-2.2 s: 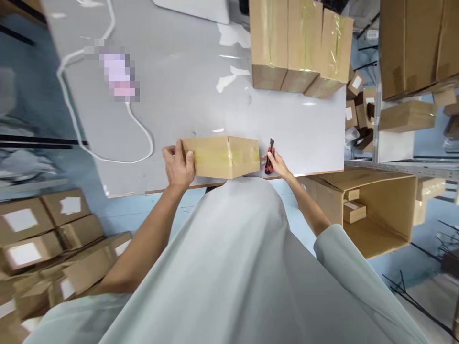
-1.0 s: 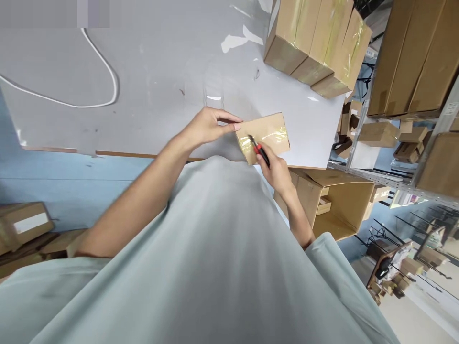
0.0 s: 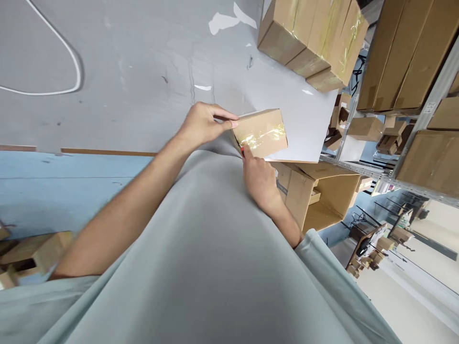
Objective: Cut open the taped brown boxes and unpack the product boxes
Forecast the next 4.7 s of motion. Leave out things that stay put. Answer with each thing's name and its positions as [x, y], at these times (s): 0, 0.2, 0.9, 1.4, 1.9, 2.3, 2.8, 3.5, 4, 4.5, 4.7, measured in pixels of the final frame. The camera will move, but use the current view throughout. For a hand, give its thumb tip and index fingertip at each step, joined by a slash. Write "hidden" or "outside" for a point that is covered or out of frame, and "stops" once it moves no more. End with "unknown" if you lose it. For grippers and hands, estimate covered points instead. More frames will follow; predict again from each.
small taped brown cardboard box: [261, 133] [261, 134] [259, 133] [239, 131] [236, 126] [236, 126] [235, 126] [236, 127] [219, 126] [208, 126] [233, 128]
red and black utility knife: [242, 150] [243, 151] [284, 150] [269, 151] [270, 142] [267, 141] [267, 133] [263, 147] [277, 143] [253, 137] [272, 139]
left hand: [237, 125]/[239, 121] [238, 128]/[240, 123] [234, 121]/[233, 117] [228, 110]/[226, 102] [260, 135]/[259, 129] [262, 135]/[262, 129] [263, 135]/[261, 129] [260, 139]/[265, 130] [237, 134]/[235, 122] [158, 131]/[161, 113] [191, 129]/[194, 115]
right hand: [244, 155]/[241, 141] [248, 164]/[246, 148] [278, 154]/[277, 143] [265, 144]/[261, 154] [267, 143]/[267, 133] [264, 143]/[266, 130] [263, 142]/[269, 131] [261, 161]/[266, 150] [270, 139]/[268, 146] [241, 129]/[248, 140] [262, 134]/[267, 143]

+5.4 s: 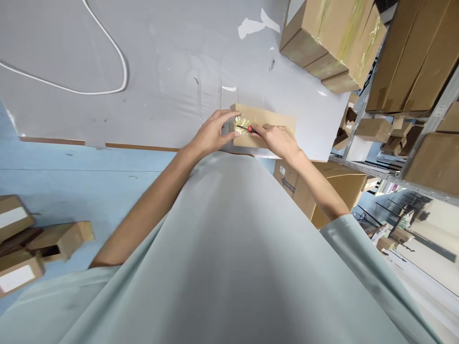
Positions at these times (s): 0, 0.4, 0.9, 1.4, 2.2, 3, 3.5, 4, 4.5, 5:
small taped brown cardboard box: [264, 126] [263, 126] [263, 126] [262, 127] [261, 128] [235, 125] [260, 127] [264, 127] stops
red and black utility knife: [252, 130] [251, 128] [248, 126] [287, 133] [299, 136] [287, 140] [282, 140] [275, 140] [250, 138] [247, 135]
left hand: [240, 133]/[242, 115] [241, 133]/[242, 114] [241, 132]/[241, 114] [239, 132]/[236, 112] [251, 129]/[236, 110] [213, 113]/[193, 98] [236, 125]/[235, 107] [247, 107]/[247, 105] [244, 109]/[249, 108] [244, 106]/[250, 108]
right hand: [254, 135]/[253, 131] [254, 133]/[254, 128] [254, 129]/[251, 125] [297, 134]/[288, 133] [302, 136]/[297, 135] [288, 132]/[280, 135] unknown

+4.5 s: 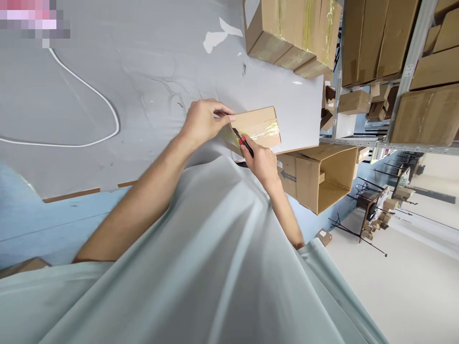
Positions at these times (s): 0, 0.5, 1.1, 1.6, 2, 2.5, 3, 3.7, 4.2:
red and black utility knife: [245, 143] [241, 141] [244, 151] [258, 159] [296, 137] [284, 130] [284, 126] [283, 134] [284, 136]
left hand: [232, 118]/[236, 116] [232, 116]/[237, 116] [233, 117]/[236, 118] [233, 116]/[235, 116] [275, 126]/[271, 125] [271, 131]/[273, 124] [276, 128]/[276, 124] [278, 130]/[276, 130] [272, 129]/[275, 127]
right hand: [243, 146]/[242, 135] [244, 146]/[243, 141] [248, 156]/[246, 153] [259, 163]/[255, 158] [292, 142]/[286, 132] [280, 137]/[277, 124] [283, 133]/[280, 122] [284, 140]/[281, 137] [284, 146]/[281, 143]

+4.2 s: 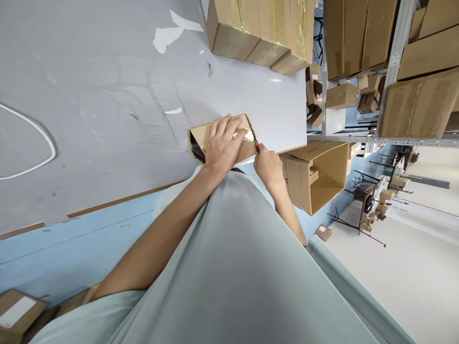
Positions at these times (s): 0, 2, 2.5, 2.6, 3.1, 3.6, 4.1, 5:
small taped brown cardboard box: [223, 140] [215, 134] [216, 130] [216, 131] [214, 122] [215, 130] [218, 135] [223, 125]
red and black utility knife: [257, 146] [271, 132] stops
green and pink product box: hidden hidden hidden [221, 129] [221, 129] [221, 129] [221, 129] [230, 136]
left hand: [244, 138]/[249, 134] [174, 127]/[170, 120] [191, 124]/[190, 109] [183, 111]/[180, 94] [198, 115]/[194, 106] [205, 138]/[200, 100] [187, 147]/[193, 137] [199, 151]/[202, 127]
right hand: [259, 155]/[257, 151] [242, 134]/[244, 118] [242, 132]/[248, 117] [244, 134]/[247, 119] [236, 143]/[229, 141] [230, 149]/[226, 141] [254, 147]/[254, 132] [250, 144]/[244, 121]

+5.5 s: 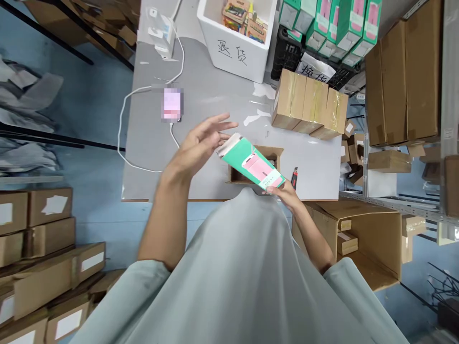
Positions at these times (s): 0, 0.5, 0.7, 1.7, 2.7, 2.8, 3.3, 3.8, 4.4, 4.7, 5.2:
green and pink product box: [252, 164] [240, 164] [234, 159] [236, 157] [240, 165] [240, 165] [241, 164] [237, 161] [242, 161] [241, 163] [240, 167]
left hand: [226, 135]/[231, 120] [226, 141]/[226, 134] [220, 132]/[218, 129] [227, 133]/[224, 130] [230, 149]/[228, 134] [232, 149]/[229, 136] [225, 144]/[234, 144] [230, 145]/[226, 134] [241, 148]/[233, 136] [229, 142]/[226, 129] [234, 145]/[233, 140]
right hand: [264, 188]/[264, 176] [263, 179]/[251, 192] [262, 194]/[261, 185] [266, 169]/[265, 162] [249, 187]/[250, 170] [248, 189]/[251, 171] [255, 186]/[248, 177] [253, 183]/[254, 169] [238, 186]/[255, 160] [244, 182]/[253, 161] [246, 187]/[249, 165]

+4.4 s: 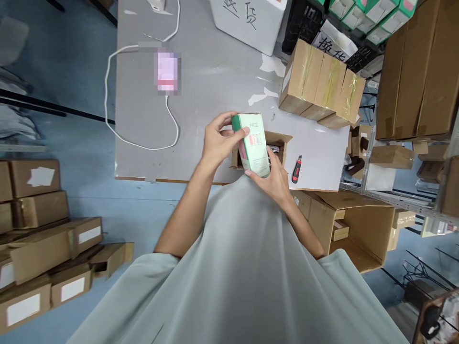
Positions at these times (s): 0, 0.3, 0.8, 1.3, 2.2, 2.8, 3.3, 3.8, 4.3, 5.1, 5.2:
green and pink product box: [252, 144] [251, 146] [249, 150] [249, 142] [250, 145] [258, 140] [257, 142] [264, 144] [265, 138] [265, 140] [269, 138]
left hand: [250, 130]/[241, 116] [240, 121]/[234, 106] [244, 126]/[240, 120] [246, 122]/[238, 111] [246, 130]/[237, 112] [251, 136]/[241, 117] [255, 143]/[241, 124] [258, 172]/[254, 154] [254, 167]/[248, 141] [249, 145]/[250, 119] [258, 138]/[258, 121]
right hand: [244, 171]/[262, 145] [252, 167]/[261, 145] [254, 173]/[256, 150] [244, 171]/[256, 147] [257, 169]/[259, 153] [263, 163]/[266, 148] [259, 164]/[264, 148] [262, 160]/[266, 144] [265, 153]/[274, 127] [278, 130]/[271, 136] [264, 137]/[255, 141]

